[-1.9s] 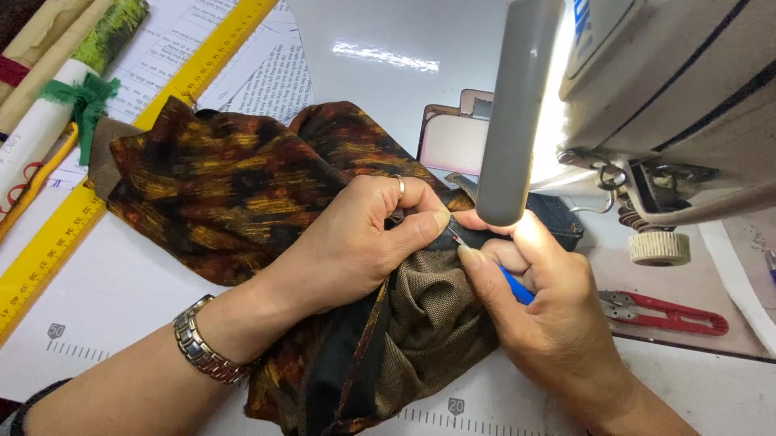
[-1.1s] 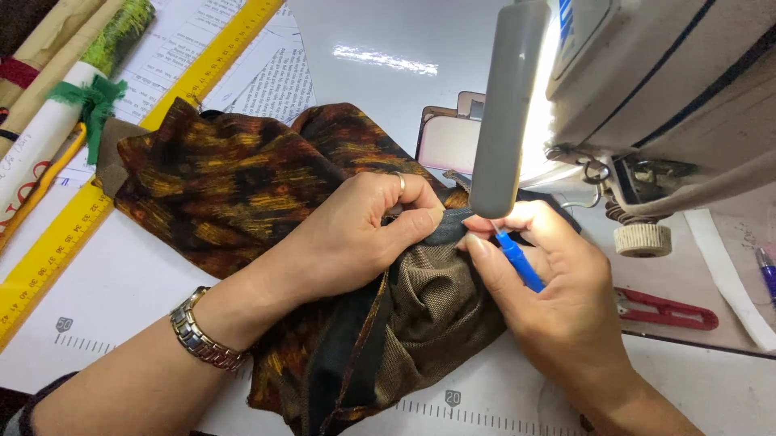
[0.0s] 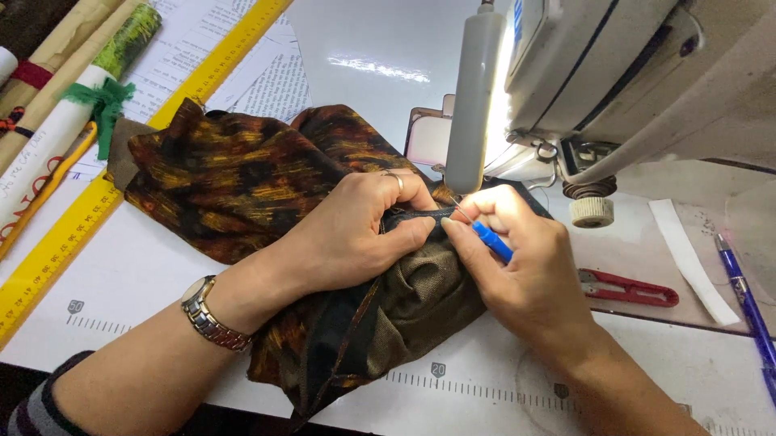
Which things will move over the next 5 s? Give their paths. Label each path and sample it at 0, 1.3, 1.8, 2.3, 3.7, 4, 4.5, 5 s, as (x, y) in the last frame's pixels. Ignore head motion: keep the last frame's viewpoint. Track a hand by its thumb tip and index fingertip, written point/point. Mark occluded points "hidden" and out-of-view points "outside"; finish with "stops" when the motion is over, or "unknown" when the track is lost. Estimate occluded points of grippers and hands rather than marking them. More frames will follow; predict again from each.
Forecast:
blue seam ripper: (490, 239) (510, 236) (498, 258) (487, 262) (485, 259) (508, 256) (499, 263) (498, 262)
left hand: (430, 221)/(432, 230) (430, 234)/(419, 233) (423, 230)/(416, 228) (428, 230)/(415, 228) (419, 207)/(409, 225) (424, 209)/(416, 227) stops
right hand: (449, 227)/(461, 230) (471, 227)/(484, 227) (458, 238)/(448, 222) (450, 245)/(448, 239) (448, 244)/(448, 236) (468, 225)/(467, 237) (462, 236)/(461, 238) (460, 236)/(462, 239)

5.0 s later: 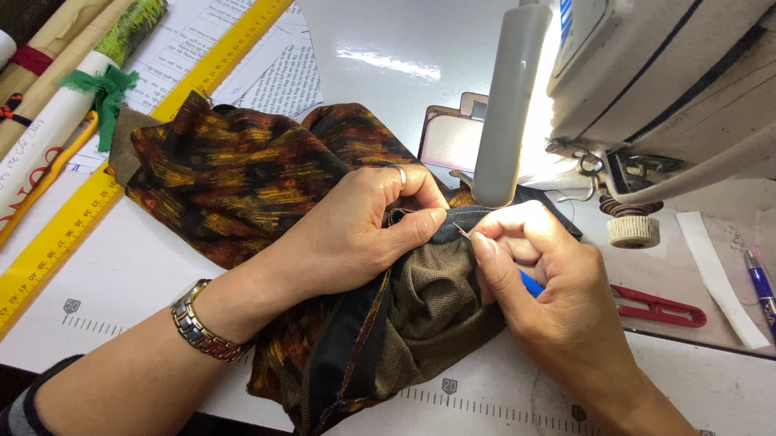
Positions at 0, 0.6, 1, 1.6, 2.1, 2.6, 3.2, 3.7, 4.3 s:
orange and black patterned garment with denim trim: (312, 207) (310, 207) (310, 208) (310, 208) (309, 208) (311, 208) (310, 213) (311, 215) (318, 227)
blue seam ripper: (518, 275) (517, 275) (515, 275) (508, 273) (507, 273) (542, 274) (554, 259) (551, 256) (541, 263)
left hand: (441, 213)/(436, 232) (442, 214)/(436, 234) (441, 217)/(434, 234) (439, 213)/(427, 234) (443, 214)/(435, 235) (444, 213)/(437, 232) (448, 228)/(438, 248) (449, 229)/(439, 249) (414, 252)/(408, 246)
right hand: (478, 246)/(479, 249) (477, 248)/(476, 249) (475, 247)/(475, 248) (469, 249)/(471, 246) (470, 249)/(470, 243) (503, 235)/(505, 236) (512, 239)/(525, 250) (507, 239)/(522, 254) (498, 258)/(507, 260)

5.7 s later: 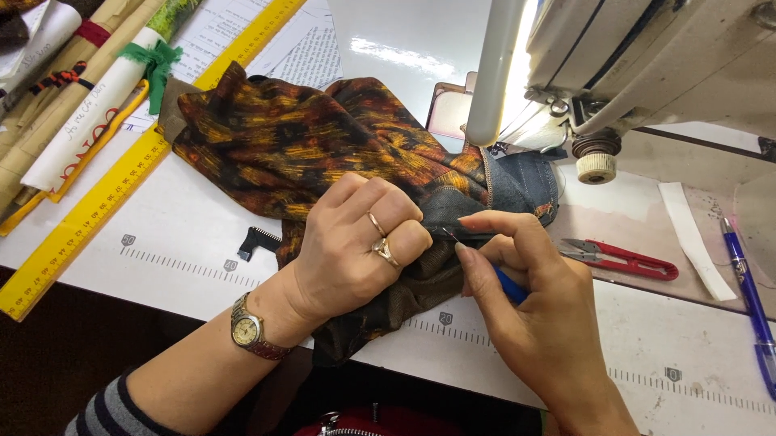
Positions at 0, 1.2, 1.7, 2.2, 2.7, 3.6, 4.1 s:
blue seam ripper: (501, 280) (682, 282) hidden hidden hidden (576, 310) (576, 310)
left hand: (412, 213)/(412, 238) (442, 213)/(420, 243) (439, 265)/(438, 192) (450, 245)/(451, 205) (430, 190)/(422, 215) (416, 192)/(418, 215) (453, 253)/(458, 256)
right hand: (460, 256)/(466, 225) (651, 253)/(657, 247) (474, 237)/(478, 246) (466, 243)/(469, 254) (457, 268)/(462, 282) (523, 263)/(517, 275) (473, 293)/(472, 277)

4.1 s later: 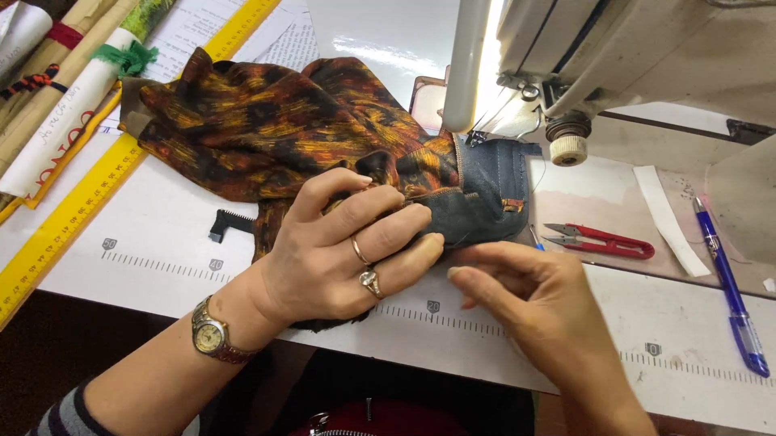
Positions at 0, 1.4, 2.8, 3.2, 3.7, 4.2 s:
blue seam ripper: (541, 248) (541, 248) (541, 248) (541, 248) (567, 233) (472, 208)
left hand: (429, 237)/(434, 240) (425, 217)/(432, 223) (389, 221)/(408, 216) (444, 186)/(412, 213) (438, 188)/(434, 206) (429, 182)/(430, 200)
right hand: (455, 279)/(454, 264) (476, 264)/(478, 272) (503, 237)/(492, 226) (539, 273)/(555, 254) (559, 271)/(545, 244) (464, 236)/(458, 210)

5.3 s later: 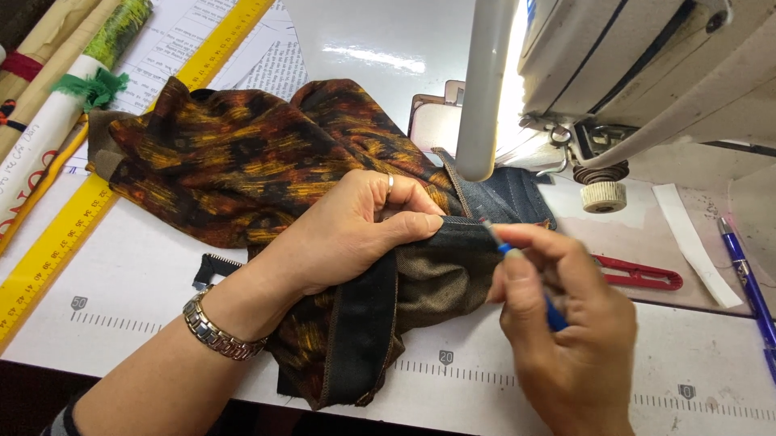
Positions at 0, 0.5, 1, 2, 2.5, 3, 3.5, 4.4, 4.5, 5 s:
blue seam ripper: (533, 288) (507, 294) (541, 293) (520, 275) (502, 274) (593, 264) (589, 294) (544, 312) (542, 312) (558, 311)
left hand: (441, 218)/(440, 237) (443, 217)/(438, 239) (442, 218)/(438, 239) (447, 229)/(449, 250) (446, 232)/(445, 251) (443, 226)/(430, 249) (447, 219)/(458, 237) (445, 237)/(437, 267) stops
right hand: (509, 263)/(500, 233) (475, 266)/(473, 237) (507, 243)/(501, 222) (468, 254)/(473, 241) (477, 265)/(484, 254) (557, 249)/(565, 241) (535, 254)/(509, 221) (492, 274)/(484, 244) (491, 275)/(483, 244) (508, 264)/(494, 240)

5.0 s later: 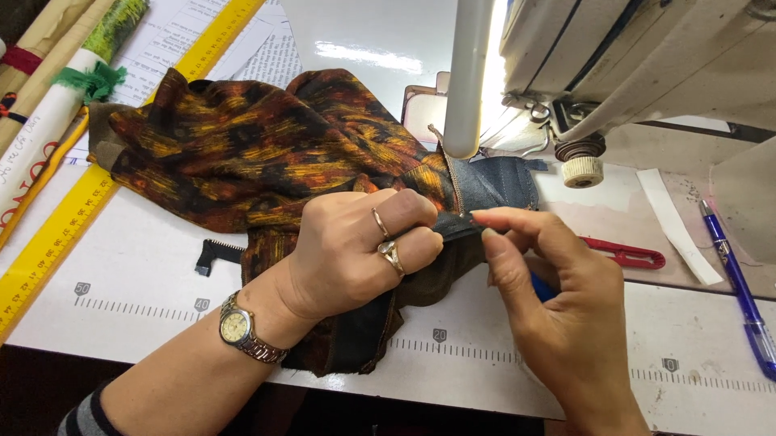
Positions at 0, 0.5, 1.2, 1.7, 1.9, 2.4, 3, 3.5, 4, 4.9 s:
blue seam ripper: (535, 281) (520, 282) (485, 245) (558, 260) (531, 254) (539, 255) (612, 237) (532, 282) (503, 275) (508, 267)
left hand: (426, 214)/(422, 247) (429, 214)/(423, 243) (436, 226)/(428, 252) (429, 224)/(428, 252) (438, 235)/(424, 265) (436, 234)/(425, 263) (434, 202)/(414, 224) (433, 211)/(444, 228) stops
right hand: (490, 242)/(477, 220) (475, 252)/(470, 225) (458, 239)/(468, 234) (495, 251)/(499, 224) (470, 260)/(466, 214) (481, 251)/(489, 252) (578, 227)/(584, 235) (486, 244)/(465, 214) (463, 249)/(458, 207) (466, 240)/(466, 208)

